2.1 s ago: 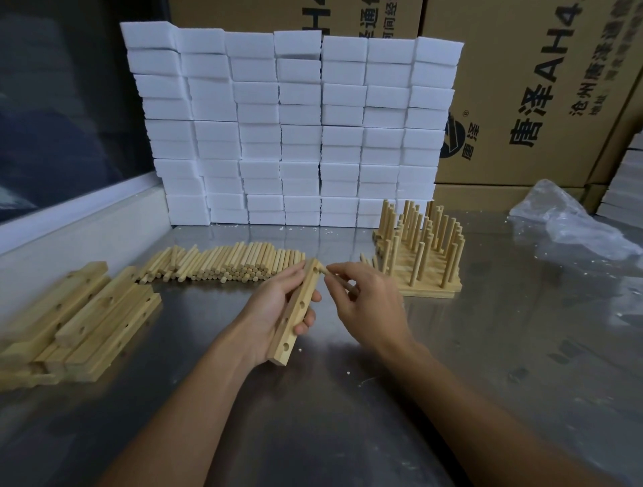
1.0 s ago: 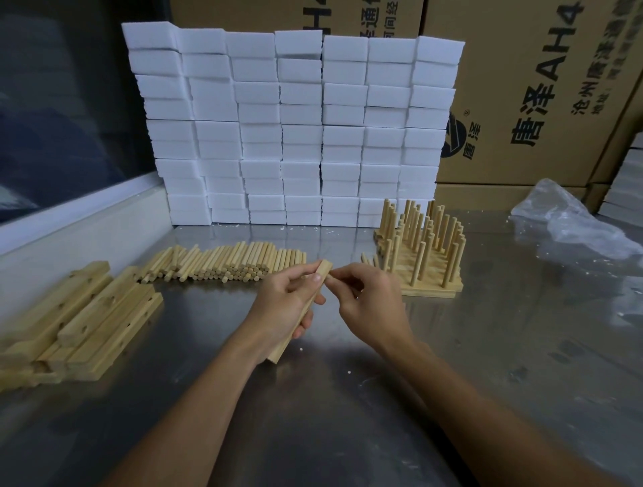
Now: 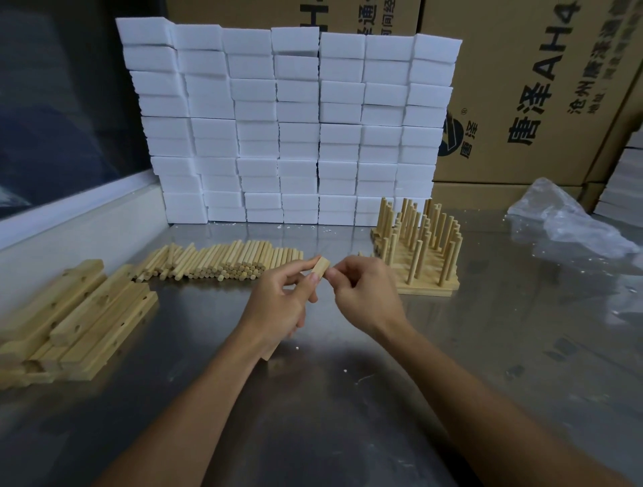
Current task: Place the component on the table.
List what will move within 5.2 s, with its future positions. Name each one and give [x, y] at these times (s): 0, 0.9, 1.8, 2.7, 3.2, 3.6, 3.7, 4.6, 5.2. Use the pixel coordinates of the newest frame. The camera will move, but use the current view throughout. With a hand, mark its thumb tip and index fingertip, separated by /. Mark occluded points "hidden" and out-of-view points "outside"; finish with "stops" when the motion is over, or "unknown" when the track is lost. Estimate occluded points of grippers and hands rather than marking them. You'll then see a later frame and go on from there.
wooden bar with holes: [296, 306] [266, 301] [268, 300] [272, 303] [273, 303] [274, 302] [274, 302] [284, 296] [290, 297]
wooden dowel: hidden [287, 247] [289, 246] [296, 249] [297, 248] [289, 240] [288, 239] [328, 254] [335, 262]
wooden dowel: hidden hidden [329, 257] [335, 269] [346, 271] [345, 272] [339, 275] [304, 291] [306, 294]
left hand: [314, 270]/[322, 253] [259, 267]/[270, 266] [259, 266]/[269, 262] [266, 267]/[278, 265] [267, 269]/[277, 263] [266, 264]/[283, 266] [267, 264]/[283, 265] [289, 250]/[296, 244] [295, 254]/[300, 245]
right hand: [329, 268]/[329, 283] [335, 266]/[345, 268] [336, 269]/[332, 261] [336, 273]/[325, 251] [329, 257]/[329, 264] [333, 261]/[331, 264] [328, 266]/[327, 267] [297, 289]/[299, 287] [299, 289]/[303, 303]

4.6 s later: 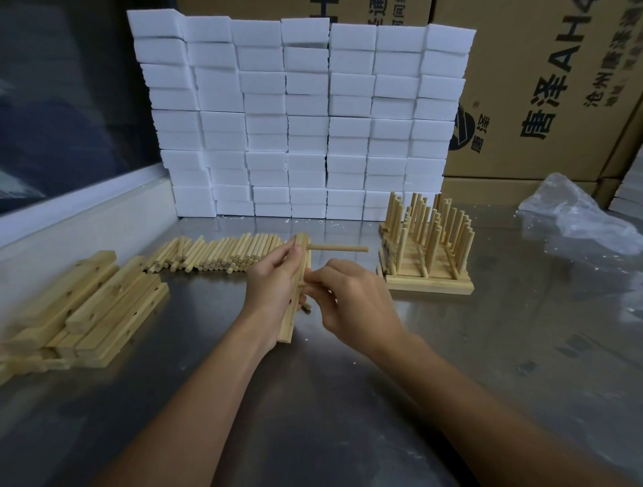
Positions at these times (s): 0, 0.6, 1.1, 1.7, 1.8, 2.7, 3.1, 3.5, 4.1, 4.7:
wooden bar with holes: [293, 288] [299, 289] [294, 295] [266, 287] [265, 282] [266, 285] [268, 287] [269, 286] [271, 286] [278, 286]
wooden dowel: [338, 247] [344, 256] [333, 253] [262, 226] [262, 222] [260, 224] [264, 225] [267, 224] [274, 224] [295, 231]
wooden dowel: [313, 284] [315, 286] [323, 289] [269, 249] [269, 241] [264, 247] [269, 248] [272, 248] [279, 248] [302, 254]
wooden dowel: [305, 305] [305, 305] [305, 305] [294, 294] [296, 295] [352, 284] [363, 275] [345, 257] [344, 266] [292, 303]
left hand: [298, 243]/[306, 237] [305, 247]/[309, 238] [294, 251]/[298, 244] [260, 264]/[276, 257] [262, 260]/[276, 256] [262, 265]/[276, 260] [263, 264]/[277, 260] [264, 261]/[280, 259] [267, 259]/[280, 257] [283, 255]/[288, 251]
right hand: [307, 282]/[308, 280] [309, 281]/[312, 296] [325, 265]/[315, 280] [291, 297]/[306, 288] [293, 299]/[302, 298] [356, 251]/[343, 248] [362, 246]/[345, 252] [344, 259]/[341, 259] [333, 256]/[325, 252] [293, 303]/[288, 305]

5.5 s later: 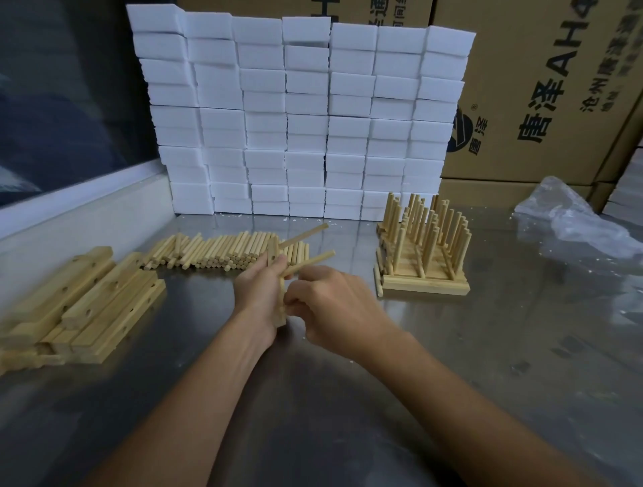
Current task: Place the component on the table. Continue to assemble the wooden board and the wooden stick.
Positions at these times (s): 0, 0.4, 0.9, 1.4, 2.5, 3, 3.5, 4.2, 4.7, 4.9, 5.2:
wooden bar with holes: [278, 283] [281, 280] [285, 274] [295, 271] [332, 298] [420, 294] [425, 288] stops
wooden dowel: [302, 236] [308, 233] [279, 222] [276, 229] [294, 264] [390, 265] [398, 258] stops
wooden dowel: [307, 263] [314, 262] [306, 245] [312, 241] [329, 265] [429, 259] stops
wooden dowel: [291, 304] [301, 303] [331, 274] [348, 250] [365, 266] [464, 267] stops
wooden bar with holes: [128, 321] [128, 321] [128, 321] [128, 321] [128, 321] [128, 321] [128, 321] [126, 320] [153, 326] [180, 300] [238, 273]
left hand: [286, 256]/[283, 245] [289, 252]/[280, 241] [278, 257]/[279, 256] [297, 265]/[292, 260] [321, 290]/[315, 278] [299, 282]/[299, 276] [278, 279]/[283, 277] [207, 294]/[190, 278] [205, 294]/[192, 282] [209, 290]/[203, 279] [232, 272]/[236, 255]
right hand: [293, 306]/[290, 305] [291, 304]/[289, 303] [320, 290]/[316, 278] [317, 279]/[311, 259] [370, 296]/[354, 291] [426, 297]/[413, 291] [426, 290]/[425, 291] [413, 287]/[409, 289] [398, 286]/[396, 287] [395, 286]/[393, 288] [385, 286]/[383, 286]

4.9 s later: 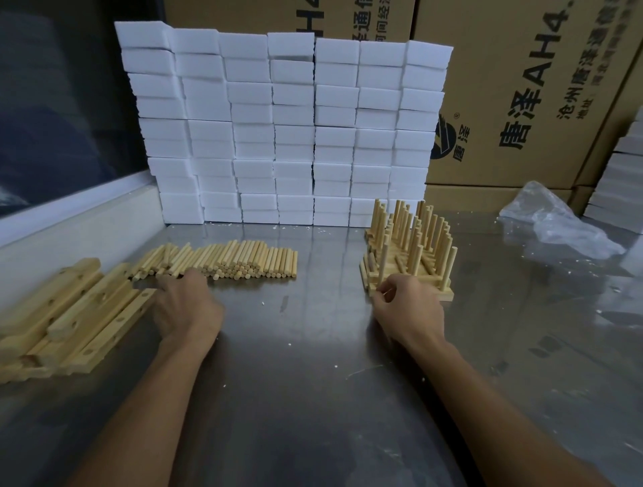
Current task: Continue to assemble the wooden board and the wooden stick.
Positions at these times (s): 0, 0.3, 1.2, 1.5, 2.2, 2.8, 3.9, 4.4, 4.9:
wooden bar with holes: [168, 309] [225, 281] [260, 276] [260, 279] [235, 280] [234, 281] [245, 279] [248, 278] [279, 281]
wooden dowel: hidden hidden [292, 265] [292, 265] [292, 264] [291, 263] [293, 278] [293, 275] [325, 271]
left hand: [197, 300]/[192, 289] [220, 281]/[224, 264] [260, 260]/[273, 266] [267, 263]/[274, 267] [236, 271]/[249, 264] [235, 271]/[245, 265] [277, 274]/[263, 264] [275, 272]/[266, 261] [287, 258]/[296, 255]
right hand: [380, 291]/[378, 293] [370, 291]/[368, 291] [331, 287]/[329, 285] [321, 295]/[320, 296] [269, 272]/[283, 253] [296, 264]/[296, 267] [311, 285]/[310, 281] [313, 275]/[316, 271] [322, 264]/[316, 255]

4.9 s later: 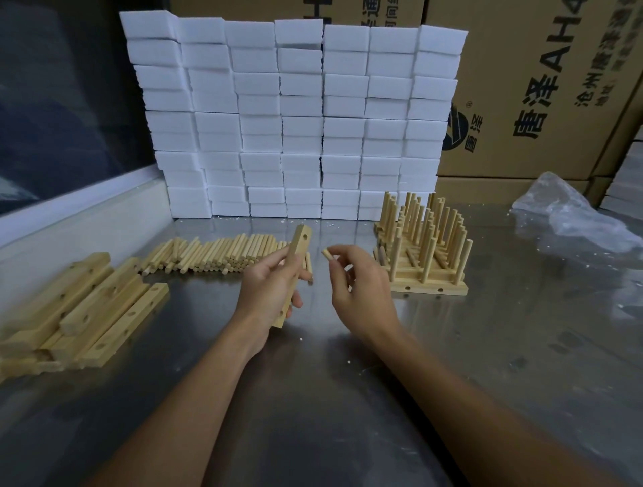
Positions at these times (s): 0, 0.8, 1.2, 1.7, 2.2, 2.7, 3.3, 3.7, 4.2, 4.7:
wooden bar with holes: [291, 275] [305, 277] [309, 280] [310, 279] [311, 277] [312, 277] [261, 282] [258, 281] [261, 280] [255, 273]
wooden dowel: [338, 265] [344, 265] [347, 267] hidden hidden hidden [280, 229] [269, 228] [275, 227] [253, 215]
wooden dowel: [308, 266] [308, 266] [308, 266] [308, 266] [308, 266] [308, 266] [308, 266] [308, 266] [328, 249] [306, 268]
left hand: [298, 252]/[307, 248] [317, 262]/[325, 243] [321, 267]/[327, 249] [321, 268]/[327, 250] [322, 265]/[332, 247] [322, 269]/[332, 247] [257, 264]/[266, 260] [255, 266]/[265, 264] [262, 261]/[266, 261] [282, 259]/[271, 255]
right hand: [334, 258]/[327, 249] [335, 257]/[336, 254] [338, 260]/[337, 262] [339, 257]/[340, 268] [342, 252]/[346, 264] [346, 250]/[334, 271] [338, 266]/[332, 270] [297, 274]/[317, 273] [341, 257]/[340, 263] [329, 280]/[328, 284]

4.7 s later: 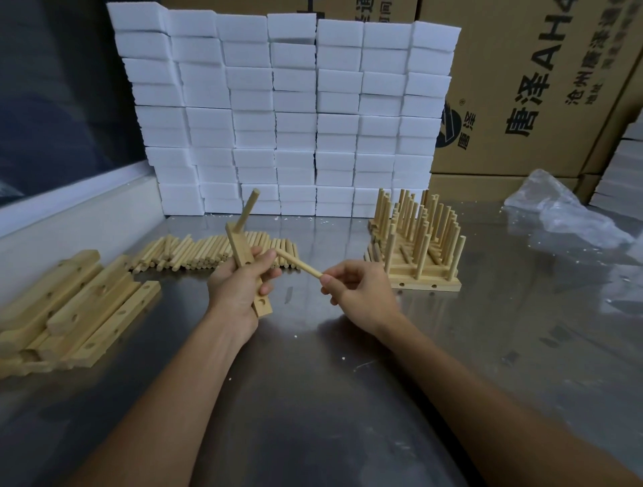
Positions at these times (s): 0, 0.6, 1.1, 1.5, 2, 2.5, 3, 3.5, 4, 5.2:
wooden bar with holes: [248, 270] [284, 269] [289, 271] [276, 274] [272, 276] [269, 275] [280, 277] [292, 278] [298, 276] [240, 276]
wooden dowel: [246, 211] [311, 218] [309, 216] [295, 220] [290, 222] [287, 223] [306, 226] [331, 235] [338, 241] [250, 227]
wooden dowel: [300, 264] [319, 264] [334, 263] [330, 251] [325, 248] [318, 263] [307, 269] [312, 277] hidden [266, 249]
left hand: [276, 255]/[265, 252] [303, 252]/[304, 255] [284, 248]/[309, 257] [271, 250]/[292, 258] [267, 252]/[288, 262] [264, 251]/[284, 258] [279, 253]/[295, 261] [293, 254]/[306, 266] [298, 254]/[310, 278] [234, 258]/[245, 263]
right hand: [323, 277]/[322, 281] [318, 266]/[307, 249] [318, 255]/[320, 261] [340, 254]/[347, 260] [337, 273]/[330, 270] [323, 274]/[313, 261] [299, 263]/[293, 267] [302, 272]/[302, 274] [316, 279]/[316, 288] [318, 265]/[318, 259]

